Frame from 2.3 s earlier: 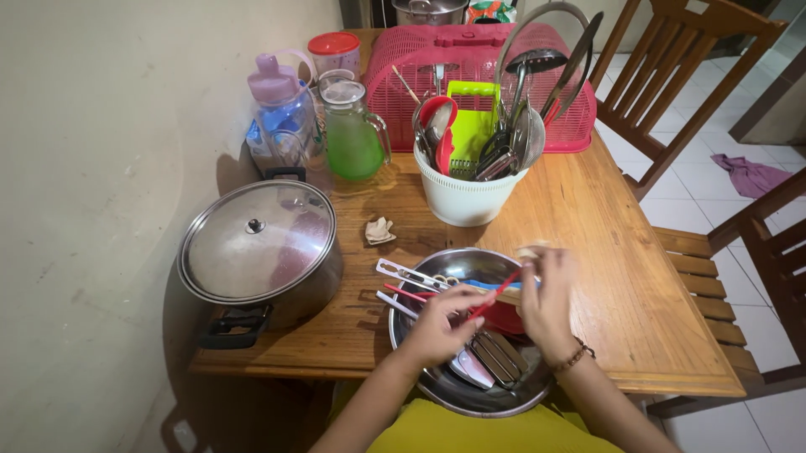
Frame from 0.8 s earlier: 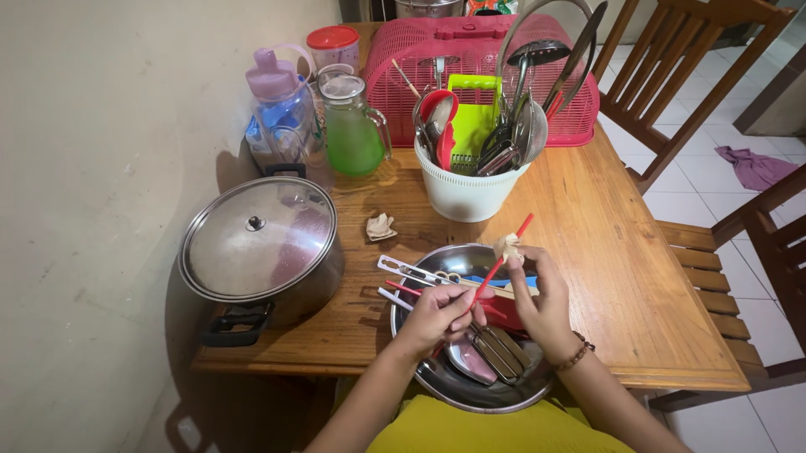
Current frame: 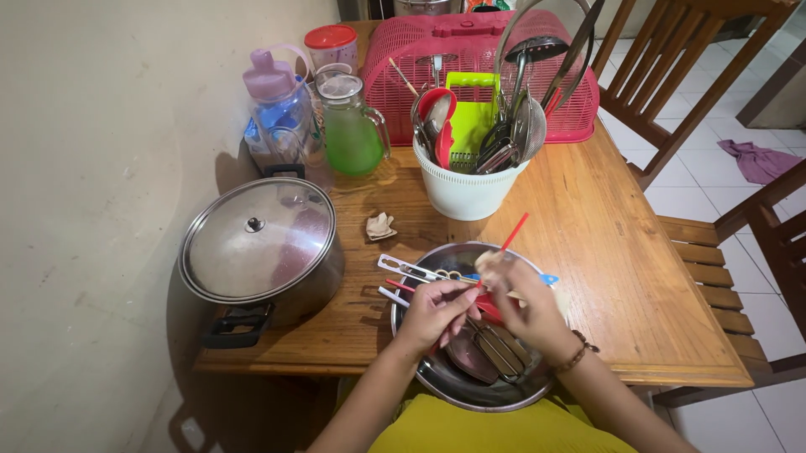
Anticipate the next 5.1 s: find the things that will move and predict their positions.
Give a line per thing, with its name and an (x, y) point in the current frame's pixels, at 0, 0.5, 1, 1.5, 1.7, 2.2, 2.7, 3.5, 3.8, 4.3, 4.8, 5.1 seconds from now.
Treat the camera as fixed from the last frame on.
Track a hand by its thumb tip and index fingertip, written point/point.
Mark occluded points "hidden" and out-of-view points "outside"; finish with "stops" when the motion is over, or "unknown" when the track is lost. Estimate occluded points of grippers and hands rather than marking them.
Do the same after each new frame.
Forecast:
red chopstick: (489, 268) (475, 283) (485, 269) (485, 261) (488, 263) (488, 262) (487, 261) (483, 261) (481, 261) (477, 270) stops
crumpled beige tissue: (489, 263) (513, 255) (517, 249) (503, 241) (488, 255) (499, 244) (487, 256) (504, 243) (499, 244) (490, 252) (481, 263) (485, 255)
left hand: (476, 291)/(483, 287) (453, 279)/(471, 276) (448, 269)/(480, 266) (454, 280)/(475, 259) (464, 289)/(475, 262) (474, 294)/(476, 247) (470, 286)/(471, 242) (450, 281)/(430, 231) (452, 280)/(432, 229) (468, 294)/(454, 244) (458, 280)/(454, 240) (431, 260)/(461, 255)
right hand: (484, 280)/(475, 270) (513, 263)/(513, 255) (516, 254)/(522, 250) (504, 266)/(497, 255) (488, 276)/(479, 266) (501, 269)/(495, 261) (492, 281)/(484, 270) (505, 266)/(499, 257) (500, 271)/(494, 261) (490, 274)/(484, 265) (484, 284)/(475, 273) (489, 279)/(479, 265)

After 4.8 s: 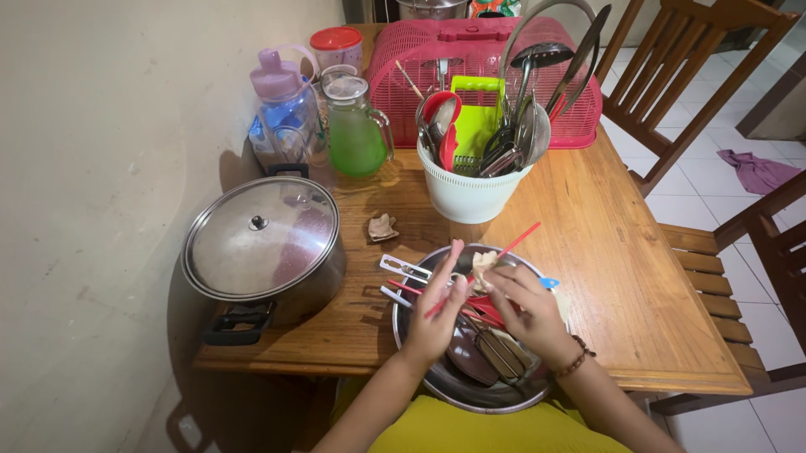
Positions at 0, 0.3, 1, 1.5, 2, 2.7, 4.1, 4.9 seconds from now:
red chopstick: (482, 271) (476, 270) (469, 275) (463, 276) (456, 287) (440, 290) (473, 304) (458, 288)
crumpled beige tissue: (485, 267) (489, 258) (484, 265) (505, 255) (501, 272) (529, 256) (514, 246) (517, 265)
left hand: (462, 283)/(458, 243) (435, 263)/(465, 259) (414, 260)/(456, 271) (411, 260)/(451, 272) (460, 277)/(459, 277) (439, 271)/(436, 251) (478, 298)/(494, 291) (458, 282)/(474, 272)
right hand: (487, 287)/(479, 276) (492, 283)/(483, 269) (481, 285)/(472, 276) (506, 272)/(501, 264) (496, 277)/(497, 283) (537, 256)/(528, 253) (517, 267)/(509, 249) (521, 272)/(517, 264)

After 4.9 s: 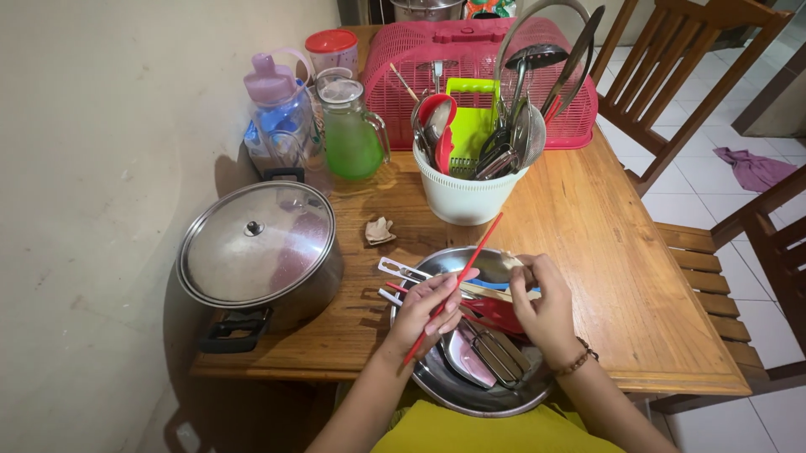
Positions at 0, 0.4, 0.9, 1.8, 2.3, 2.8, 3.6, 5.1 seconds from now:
red chopstick: (453, 287) (481, 302) (517, 257) (572, 7) (584, 6) (600, 5) (551, 99) (541, 116)
crumpled beige tissue: (513, 263) (517, 295) (568, 245) hidden hidden hidden hidden hidden
small metal mesh strainer: (531, 133) (531, 133) (531, 133) (536, 63) (534, 76) (525, 73) (524, 82) (533, 71)
left hand: (453, 281)/(470, 271) (477, 297)/(493, 298) (511, 259)/(511, 268) (554, 130)/(520, 53) (529, 142)/(528, 71) (517, 126)/(514, 65) (520, 133)/(514, 74) (525, 128)/(515, 63)
right hand: (517, 270)/(513, 263) (526, 276)/(515, 299) (527, 225)/(509, 224) outside outside outside (559, 66)/(584, 29) (547, 89)/(555, 75)

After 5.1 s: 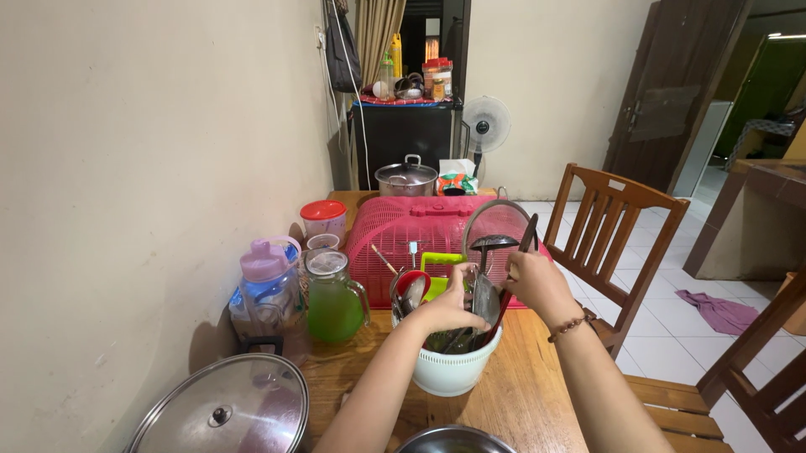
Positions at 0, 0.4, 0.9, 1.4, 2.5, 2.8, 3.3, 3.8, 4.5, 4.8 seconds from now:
red chopstick: hidden hidden hidden outside outside (430, 441) (444, 447) outside outside (444, 427)
crumpled beige tissue: hidden hidden (516, 269) (496, 407) (501, 424) (506, 416) (502, 451) (508, 435) (498, 435) (500, 445)
small metal mesh strainer: (485, 299) (488, 302) (483, 309) (478, 318) stops
left hand: (487, 334)/(472, 274) (493, 344)/(475, 275) (487, 340)/(462, 256) (468, 428)/(474, 400) outside (424, 434)/(440, 438) (457, 452)/(462, 441) (446, 446)/(452, 423) outside (443, 435)/(449, 416)
right hand: (503, 286)/(508, 274) (500, 287)/(505, 275) (486, 265)/(516, 274) (490, 402)/(497, 399) (491, 419)/(496, 416) (500, 409)/(509, 410) outside/(479, 444) (478, 427)/(499, 437) (474, 428)/(489, 438) (507, 402)/(496, 427)

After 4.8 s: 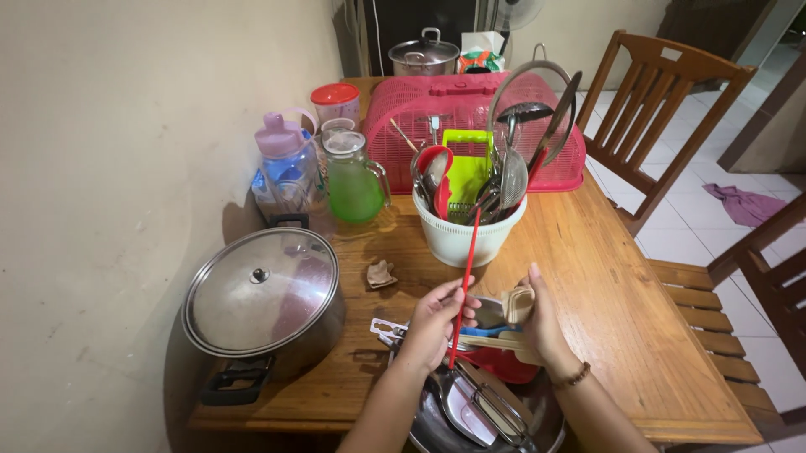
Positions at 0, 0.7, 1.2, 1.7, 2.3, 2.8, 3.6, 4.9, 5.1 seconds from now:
red chopstick: (465, 288) (470, 317) (465, 328) (459, 317) (473, 328) (473, 325) (473, 326) (468, 330) (474, 335)
crumpled beige tissue: (518, 303) (479, 288) (473, 301) (471, 298) (493, 288) (498, 282) (496, 289) (491, 298) (515, 283)
left hand: (464, 293)/(469, 280) (476, 310)/(477, 306) (470, 320)/(468, 316) (466, 316)/(468, 310) (474, 330)/(480, 317) (474, 313)/(480, 345) (481, 329)/(483, 319) stops
right hand: (528, 267)/(514, 289) (477, 306)/(473, 295) (477, 316)/(466, 307) (477, 318)/(468, 310) (493, 307)/(483, 299) (498, 297)/(493, 288) (491, 301)/(489, 297) (488, 303)/(487, 296) (507, 286)/(503, 283)

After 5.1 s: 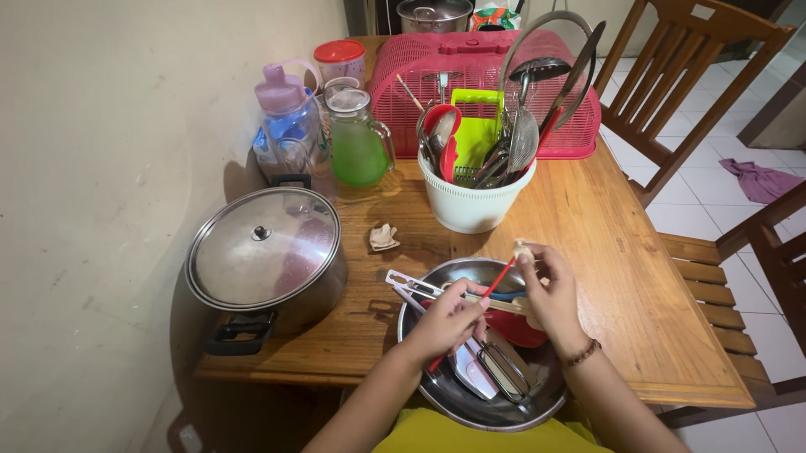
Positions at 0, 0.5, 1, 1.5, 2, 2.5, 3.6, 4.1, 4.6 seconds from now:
red chopstick: (479, 305) (472, 301) (476, 305) (478, 304) (469, 303) (472, 304) (485, 297) (484, 284) (482, 288)
crumpled beige tissue: (523, 253) (492, 269) (516, 257) (524, 253) (492, 269) (500, 257) (529, 247) (520, 243) (520, 242)
left hand: (485, 301)/(487, 293) (478, 295)/(481, 290) (480, 306)/(484, 296) (483, 306)/(486, 297) (478, 293)/(483, 290) (478, 291)/(493, 299) (486, 300)/(492, 283) stops
right hand: (514, 256)/(511, 252) (489, 275)/(487, 271) (505, 263)/(502, 260) (516, 262)/(514, 257) (495, 270)/(495, 267) (502, 268)/(502, 262) (518, 259)/(514, 255) (525, 259)/(523, 252) (519, 262)/(516, 259)

